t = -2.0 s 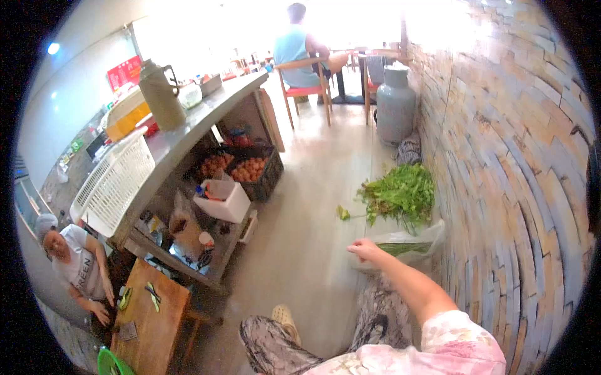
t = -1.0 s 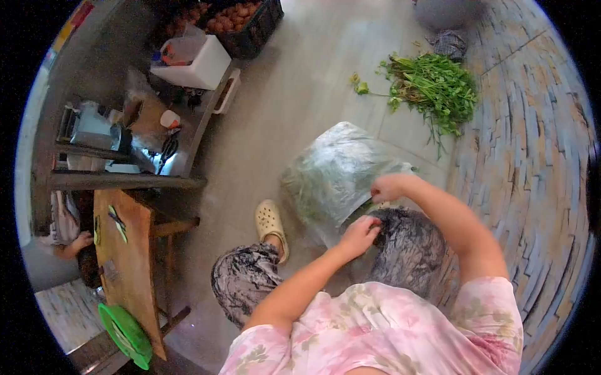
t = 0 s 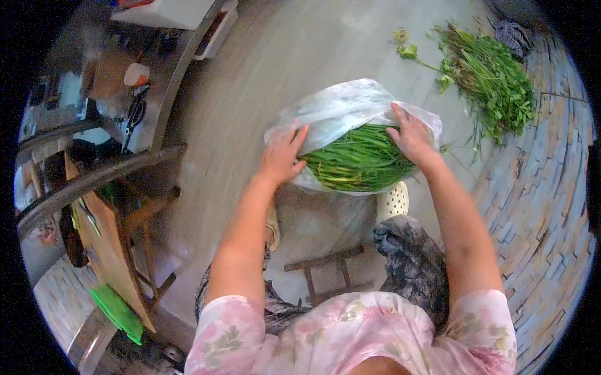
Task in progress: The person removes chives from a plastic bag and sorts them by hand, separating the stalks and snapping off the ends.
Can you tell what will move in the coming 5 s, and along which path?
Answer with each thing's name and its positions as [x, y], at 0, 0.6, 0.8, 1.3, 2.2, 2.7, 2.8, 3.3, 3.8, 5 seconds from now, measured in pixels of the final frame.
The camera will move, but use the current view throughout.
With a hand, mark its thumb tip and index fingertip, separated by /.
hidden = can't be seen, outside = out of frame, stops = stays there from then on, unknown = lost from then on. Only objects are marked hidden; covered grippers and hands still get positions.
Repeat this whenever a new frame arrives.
translucent plastic bag: [349, 120] [341, 121] [332, 119] [331, 117] [338, 128] [338, 159] [337, 164] [358, 203] [358, 104] [331, 71]
large pile of chives: [357, 161] [327, 159] [334, 158] [331, 162] [338, 179] [334, 179] [333, 186] [329, 168] [325, 151] [325, 151]
left hand: [304, 160]/[306, 126] [280, 134]/[277, 137] [278, 125]/[274, 131] [284, 125]/[275, 122] [265, 90]/[272, 100] [265, 129]/[273, 136] [259, 139]/[268, 146] [212, 190]/[230, 192] [152, 46]/[184, 31] [262, 140]/[263, 126]
right hand: [392, 129]/[395, 104] [349, 178]/[340, 164] [309, 157]/[300, 141] [309, 120]/[309, 109] [388, 89]/[397, 91] [395, 127]/[393, 132] [397, 139]/[396, 141] [488, 198]/[486, 196] [534, 83]/[527, 70] [337, 268]/[328, 243]

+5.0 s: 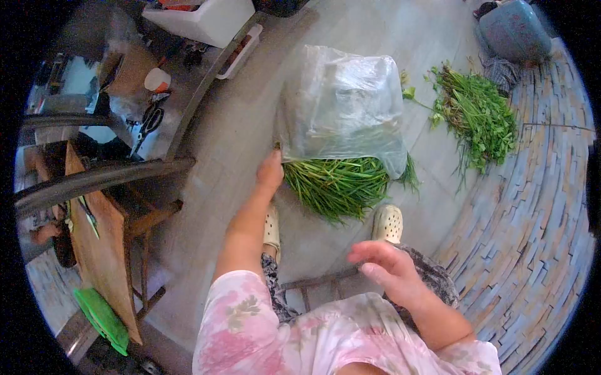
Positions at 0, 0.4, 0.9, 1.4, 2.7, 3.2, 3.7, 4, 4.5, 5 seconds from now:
thick bunch of chives: hidden hidden hidden hidden [296, 165] [334, 164] [344, 164] [371, 163] [474, 268] [382, 287]
left hand: [277, 165]/[278, 152] [272, 144]/[277, 137] [295, 128]/[302, 113] [253, 141]/[250, 141] [291, 179]/[287, 174] [289, 159]/[290, 155] [334, 168]/[336, 161] [312, 166]/[308, 157] [314, 165]/[296, 148] [387, 274]/[395, 273]
right hand: [364, 268]/[355, 250] [359, 274]/[350, 257] [363, 281]/[350, 265] [361, 279]/[351, 266] [300, 174]/[302, 161] [336, 163]/[341, 150] [330, 153]/[341, 146] [386, 141]/[394, 138] [544, 244]/[541, 234] [359, 248]/[364, 234]

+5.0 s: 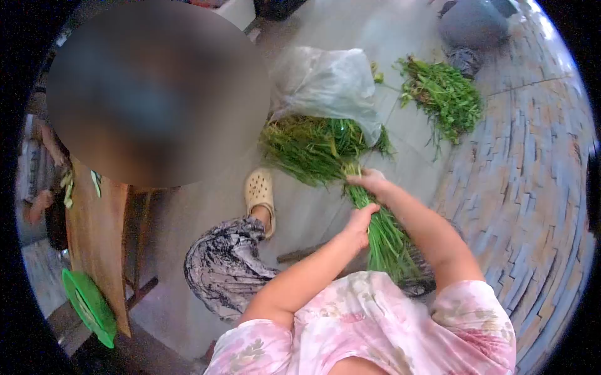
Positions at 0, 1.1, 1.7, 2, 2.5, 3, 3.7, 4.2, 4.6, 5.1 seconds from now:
thick bunch of chives: [376, 220] [374, 187] [296, 250] [316, 268] [246, 275] [274, 298] [302, 281] [291, 286] [309, 281] [315, 279]
left hand: [377, 205]/[385, 207] [345, 231]/[336, 208] [328, 270]/[333, 250] [341, 284]/[340, 267] [247, 277]/[256, 253] [296, 317]/[304, 280] [311, 288]/[321, 277] [305, 296]/[318, 279] [325, 294]/[331, 276] [330, 294]/[334, 270]
right hand: [347, 179]/[351, 173] [371, 204]/[376, 180] [375, 289]/[384, 263] [372, 256]/[379, 244] [490, 205]/[488, 201] [371, 249]/[367, 234] [390, 261]/[389, 264] [404, 243]/[397, 231] [430, 253]/[416, 259] [361, 267]/[365, 260]

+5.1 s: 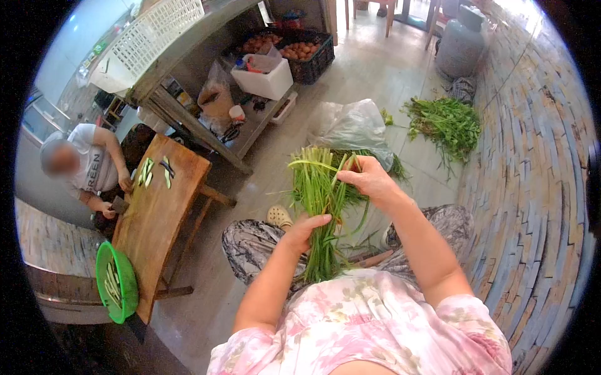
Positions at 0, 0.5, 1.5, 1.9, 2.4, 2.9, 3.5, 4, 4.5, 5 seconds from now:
thick bunch of chives: [319, 208] [318, 209] [300, 214] [319, 211] [321, 205] [309, 203] [232, 215] [325, 202] [308, 202] [307, 203]
thin bunch of chives: [362, 208] [354, 196] [354, 205] [354, 208] [359, 208] [365, 207] [398, 197] [366, 211] [387, 210] [381, 220]
left hand: [329, 217]/[334, 208] [330, 218]/[331, 209] [312, 221]/[311, 214] [332, 224]/[333, 213] [335, 217]/[337, 207] [315, 205]/[321, 201] [230, 207]/[233, 198] [340, 211]/[343, 204] [325, 210]/[324, 205] [324, 210]/[322, 205]
right hand: [339, 175]/[343, 175] [371, 157]/[375, 156] [386, 195]/[388, 197] [371, 163]/[366, 171] [340, 173]/[342, 176] [356, 169]/[357, 173] [394, 154]/[397, 160] [351, 169]/[357, 176] [385, 158]/[384, 159] [352, 193]/[352, 191]

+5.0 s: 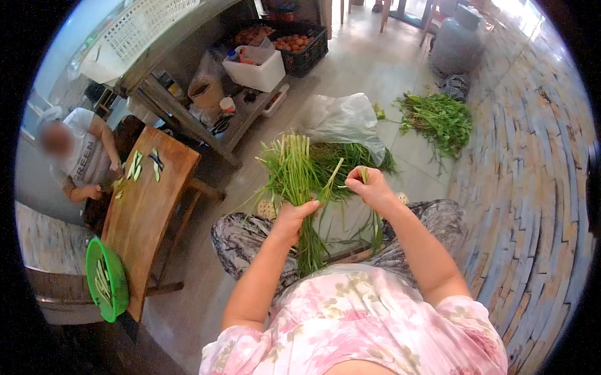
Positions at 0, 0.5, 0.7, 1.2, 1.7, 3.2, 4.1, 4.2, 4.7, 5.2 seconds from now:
thick bunch of chives: [300, 195] [299, 193] [300, 193] [257, 194] [256, 200] [312, 196] [299, 208] [301, 206] [301, 204] [310, 203]
thin bunch of chives: [375, 214] [377, 215] [380, 216] [370, 224] [364, 239] [355, 196] [395, 204] [389, 212] [361, 206] [359, 204]
left hand: [317, 203]/[315, 198] [318, 204]/[316, 198] [317, 203]/[316, 199] [269, 189]/[266, 184] [247, 182]/[251, 178] [328, 212]/[331, 201] [310, 221]/[315, 214] [310, 221]/[316, 215] [313, 216]/[320, 207] [320, 219]/[325, 211]
right hand: [345, 185]/[346, 184] [344, 193]/[349, 195] [347, 187]/[351, 190] [366, 183]/[362, 187] [354, 222]/[360, 218] [345, 159]/[345, 169] [382, 165]/[384, 166] [369, 192]/[376, 193] [374, 153]/[373, 158] [332, 168]/[334, 165]

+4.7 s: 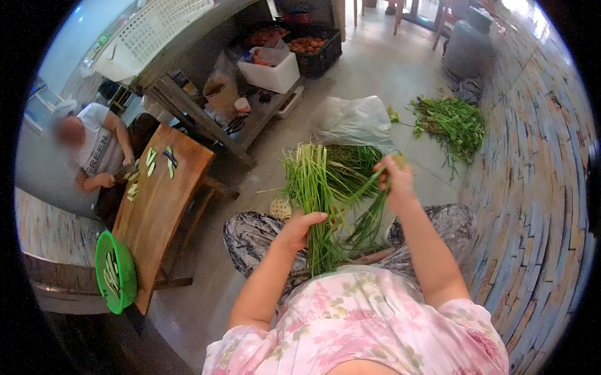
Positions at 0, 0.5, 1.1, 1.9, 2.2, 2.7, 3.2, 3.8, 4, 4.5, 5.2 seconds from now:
thick bunch of chives: [313, 204] [322, 203] [311, 210] [310, 212] [299, 204] [296, 194] [322, 201] [269, 196] [246, 200] [323, 188] [309, 189]
thin bunch of chives: [372, 208] [370, 205] [395, 198] [377, 209] [367, 220] [384, 218] [365, 206] [375, 198] [377, 199] [361, 208] [358, 215]
left hand: [324, 216]/[332, 207] [331, 219]/[336, 212] [322, 222]/[321, 223] [321, 223]/[323, 222] [308, 205]/[312, 207] [313, 203]/[312, 204] [337, 217]/[333, 211] [284, 197]/[283, 193] [261, 196]/[259, 193] [345, 204]/[343, 197] [330, 197]/[329, 195]
right hand: [386, 156]/[385, 161] [344, 170]/[346, 166] [386, 163]/[390, 162] [372, 167]/[372, 169] [385, 168]/[387, 169] [364, 187]/[362, 184] [349, 171]/[349, 172] [396, 155]/[395, 160] [401, 154]/[401, 158] [361, 165]/[365, 170] [357, 181]/[358, 183]

